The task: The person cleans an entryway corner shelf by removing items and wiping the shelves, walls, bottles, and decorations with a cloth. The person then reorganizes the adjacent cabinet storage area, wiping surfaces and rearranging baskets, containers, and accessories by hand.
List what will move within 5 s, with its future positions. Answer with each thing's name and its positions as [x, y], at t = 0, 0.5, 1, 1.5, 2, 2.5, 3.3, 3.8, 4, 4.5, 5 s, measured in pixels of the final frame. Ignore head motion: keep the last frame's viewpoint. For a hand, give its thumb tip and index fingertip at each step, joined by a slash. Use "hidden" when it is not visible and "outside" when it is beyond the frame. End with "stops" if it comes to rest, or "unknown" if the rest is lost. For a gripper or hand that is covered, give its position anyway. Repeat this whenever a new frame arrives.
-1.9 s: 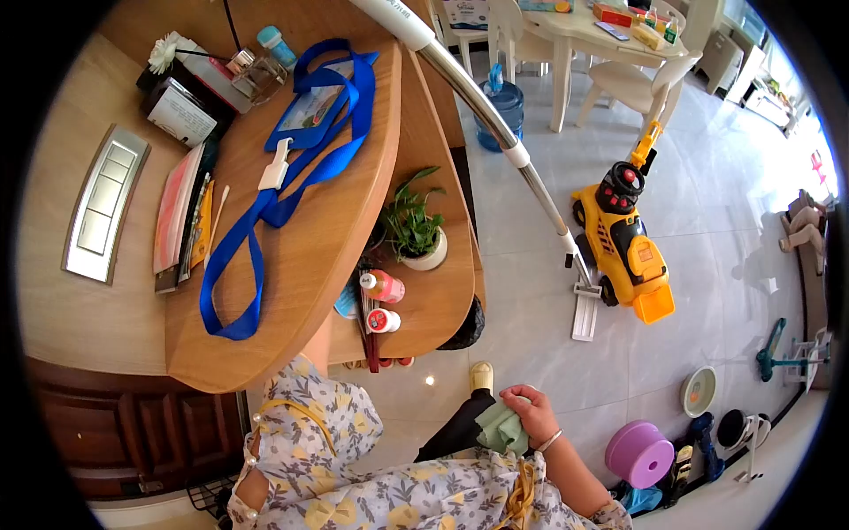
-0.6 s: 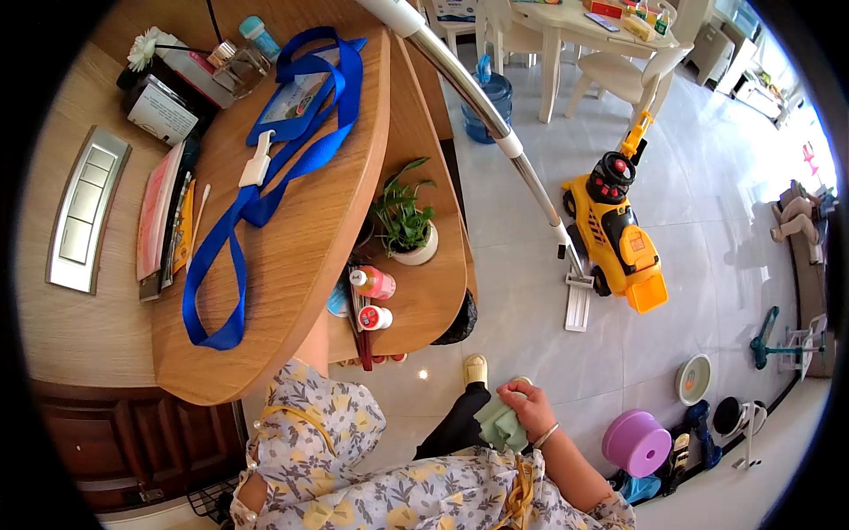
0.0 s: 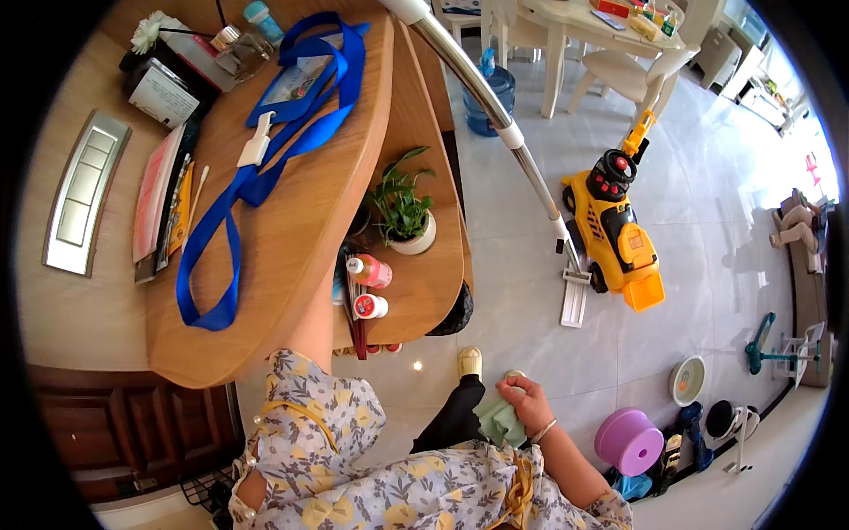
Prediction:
light green cleaning cloth: [500, 420] [521, 417] [548, 419] [566, 437] [581, 426] hidden hidden hidden [640, 462] [670, 480] [545, 416]
blue badge holder with lanyard: [289, 98] [289, 98] [304, 91] [263, 104] [236, 156] outside [423, 303] [412, 311] [411, 308] [417, 291] [408, 311]
pink card in clear case: hidden hidden hidden hidden hidden hidden hidden hidden hidden [667, 441] [499, 385]
left hand: [357, 198]/[308, 192] [406, 467]/[399, 470] [273, 196]/[222, 171] [212, 186]/[197, 168] [87, 180]/[84, 173] unknown
right hand: [499, 387]/[497, 389] [529, 382]/[522, 382] [560, 395]/[549, 395] [583, 408]/[576, 408] [592, 406]/[588, 402] [602, 430]/[596, 422] [598, 452]/[592, 446] [613, 474]/[611, 467] [618, 482]/[620, 476] [675, 467]/[678, 465] [535, 398]/[533, 394]

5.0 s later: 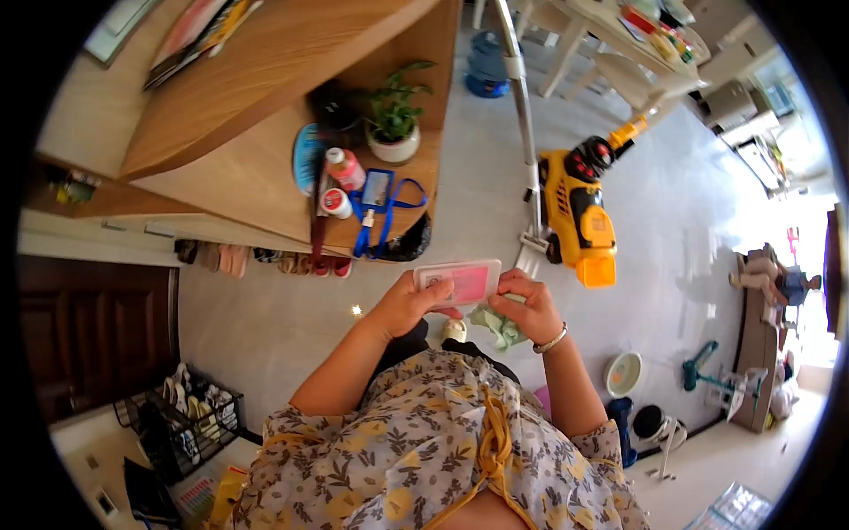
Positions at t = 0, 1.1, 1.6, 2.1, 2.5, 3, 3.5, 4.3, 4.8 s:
light green cleaning cloth: [499, 325] [436, 219] [449, 276] [494, 284] [520, 255] [499, 176] outside outside outside
pink card in clear case: [456, 282] [433, 255] [378, 207] [376, 191] stops
stack of pink and black flat packets: [192, 33] [192, 33] [192, 33] [192, 33] [192, 33] outside [236, 2] [227, 9] [212, 9]
left hand: [439, 272]/[460, 266] [384, 238]/[404, 247] [364, 199]/[369, 203] [347, 198]/[351, 201] [104, 137]/[83, 116] [234, 7]/[178, 25] [236, 28]/[194, 11] [230, 44]/outside [221, 28]/[233, 5]
right hand: [492, 302]/[489, 299] [409, 265]/[408, 236] [461, 262]/[454, 248] [522, 263]/[498, 252] [544, 225]/[516, 218] [541, 173]/[518, 116] outside [231, 38]/[248, 25] [267, 50]/[255, 33]

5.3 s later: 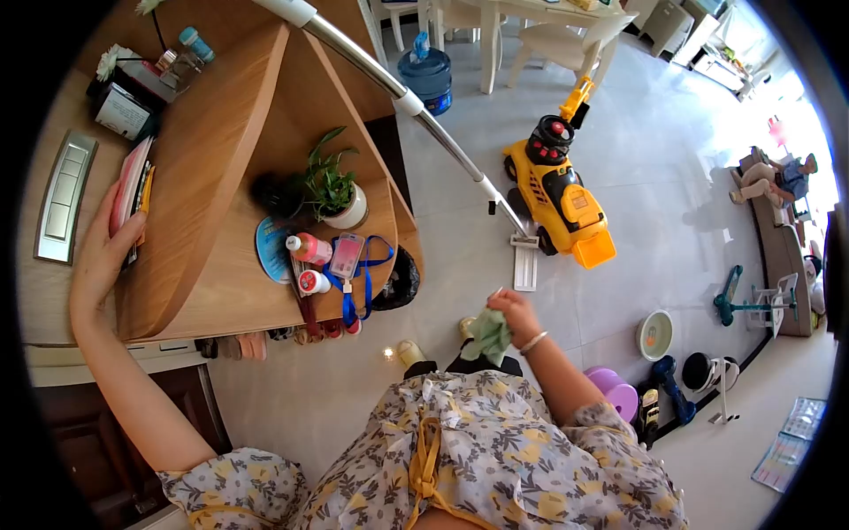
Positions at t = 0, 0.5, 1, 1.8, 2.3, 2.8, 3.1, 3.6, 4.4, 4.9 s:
light green cleaning cloth: [488, 335] [416, 307] [168, 318] [189, 279] [189, 229] [172, 242] [142, 326] [97, 264] [132, 178] [204, 62]
stack of pink and black flat packets: [130, 189] [145, 181] [159, 182] [144, 201] [55, 257] [125, 255] [123, 295] [145, 359] [143, 310] [115, 340]
small yellow sachet: [145, 199] [145, 199] [145, 199] [145, 199] [145, 199] [115, 201] hidden hidden hidden hidden
left hand: [136, 214]/[125, 180] [139, 217]/[124, 182] [133, 211]/[127, 223] [116, 262]/[98, 229] unknown
right hand: [489, 300]/[490, 301] [409, 274]/[408, 275] [128, 270]/[125, 251] [158, 210]/[154, 203] [139, 202]/[160, 167] [120, 220]/[123, 186] [83, 281]/[70, 255] [103, 243]/[87, 222] [152, 182]/[145, 171] [232, 81]/[206, 76]

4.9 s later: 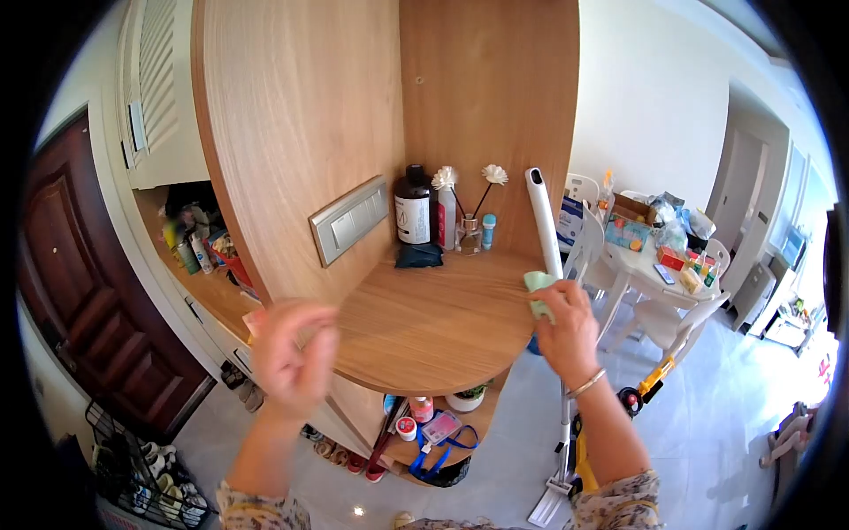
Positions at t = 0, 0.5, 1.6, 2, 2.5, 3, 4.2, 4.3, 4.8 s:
light green cleaning cloth: [540, 291] [532, 296] [532, 296] [518, 296] [509, 295] [509, 296] [534, 295] [530, 295] [518, 297]
glass diffuser bottle with white flowers: [468, 236] [469, 232] [477, 258] [298, 390] [264, 357] [292, 344] hidden hidden [274, 337]
small light blue bottle: [488, 231] [488, 231] [488, 231] [488, 231] [488, 231] [488, 231] [502, 230] [514, 230] [263, 369]
left hand: [332, 333]/[322, 298] [483, 242]/[466, 219] [493, 245]/[474, 252] [288, 392]/[277, 346] [264, 354]/[259, 350] [294, 343]/[283, 331] [514, 225]/[497, 223] [526, 224]/[510, 223] [264, 375]/[259, 354]
right hand: [547, 317]/[538, 301] [516, 327]/[515, 325] [517, 327]/[519, 326] [513, 327]/[511, 323] [508, 327]/[506, 325] [510, 326]/[506, 324] [520, 326]/[522, 324] [518, 327]/[520, 325] [513, 327]/[510, 326]

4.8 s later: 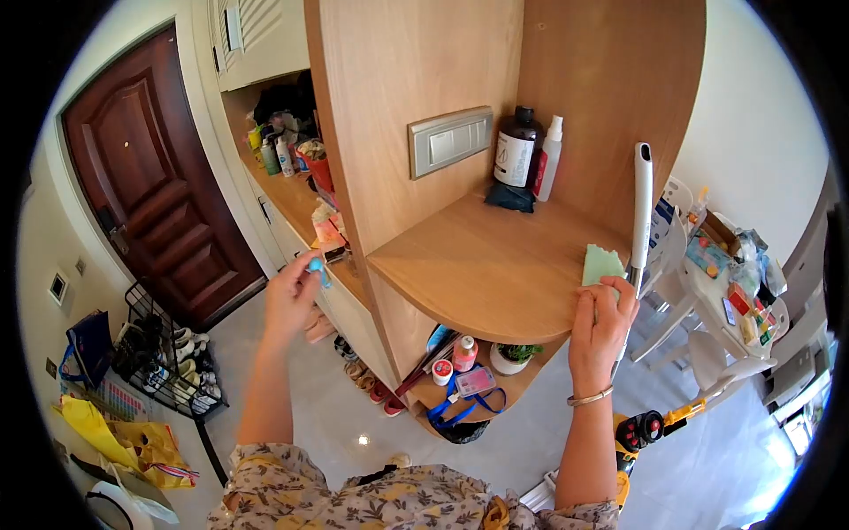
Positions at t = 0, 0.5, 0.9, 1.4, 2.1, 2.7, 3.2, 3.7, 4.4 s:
light green cleaning cloth: [602, 266] [599, 265] [598, 265] [608, 268] [614, 269] [603, 265] [594, 262] [600, 263] [569, 230]
small light blue bottle: [320, 272] [354, 276] hidden hidden hidden hidden [370, 278] hidden hidden
large brown bottle with white label: [516, 150] [516, 150] [516, 150] [516, 150] [520, 150] [285, 277] [274, 204] [303, 201] [302, 194]
left hand: [318, 276]/[320, 255] [353, 281]/[354, 261] [350, 284]/[346, 265] [523, 171]/[510, 127] [535, 108]/[520, 106] [249, 157]/[270, 146] [268, 180]/[264, 173] [294, 179]/[293, 169] [579, 174]/[554, 164]
right hand: [589, 296]/[586, 294] [588, 295]/[586, 293] [587, 297]/[584, 293] [592, 298]/[590, 295] [596, 297]/[594, 296] [592, 299]/[589, 294] [589, 295]/[583, 295] [588, 296]/[585, 295] [570, 265]/[574, 247]

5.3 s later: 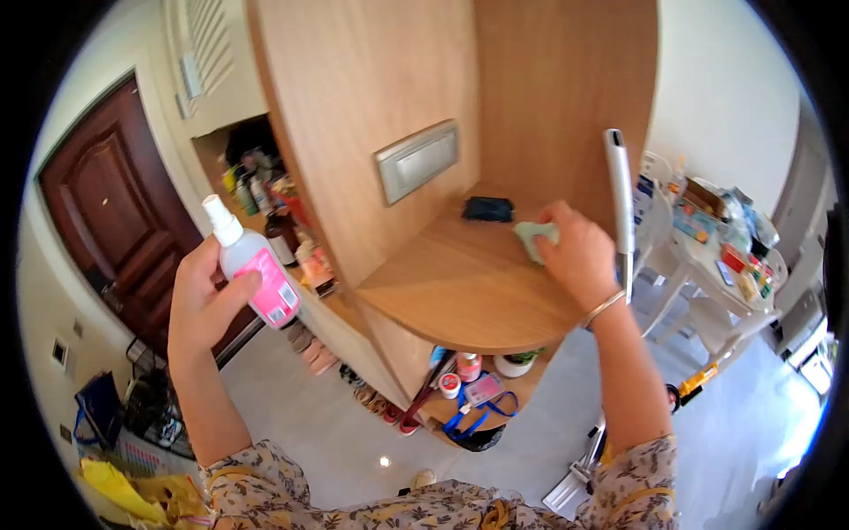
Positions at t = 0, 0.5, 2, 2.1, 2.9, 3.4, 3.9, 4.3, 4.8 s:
light green cleaning cloth: [536, 238] [516, 238] [569, 326] [606, 288] [623, 317] [601, 319] [546, 146] [387, 124] [396, 52]
white spray bottle with pink label: [256, 269] [269, 261] [286, 251] stops
small dark teal packet: [488, 209] [487, 209] [485, 321] [477, 282] [459, 247] [451, 245] [428, 313] [424, 312] [419, 312]
flat mop with white and silver handle: [626, 291] [626, 291] [626, 291] [632, 302] [646, 312] [627, 302] [644, 267] stops
small metal trinket: hidden hidden [513, 207] [513, 207] [501, 206] [489, 208] hidden hidden hidden
left hand: [255, 275]/[252, 244] [272, 260]/[264, 257] [501, 338]/[511, 313] [497, 292]/[499, 277] [482, 211]/[485, 188] [468, 219]/[468, 210] [454, 300]/[462, 271] [450, 287]/[457, 271] [449, 284]/[455, 274]
right hand: [542, 237]/[546, 224] [499, 225]/[496, 201] [592, 296]/[597, 268] [641, 273]/[649, 255] [646, 296]/[654, 287] [621, 295]/[631, 283] [585, 124]/[573, 118] [391, 147]/[398, 117] [411, 82]/[399, 41]

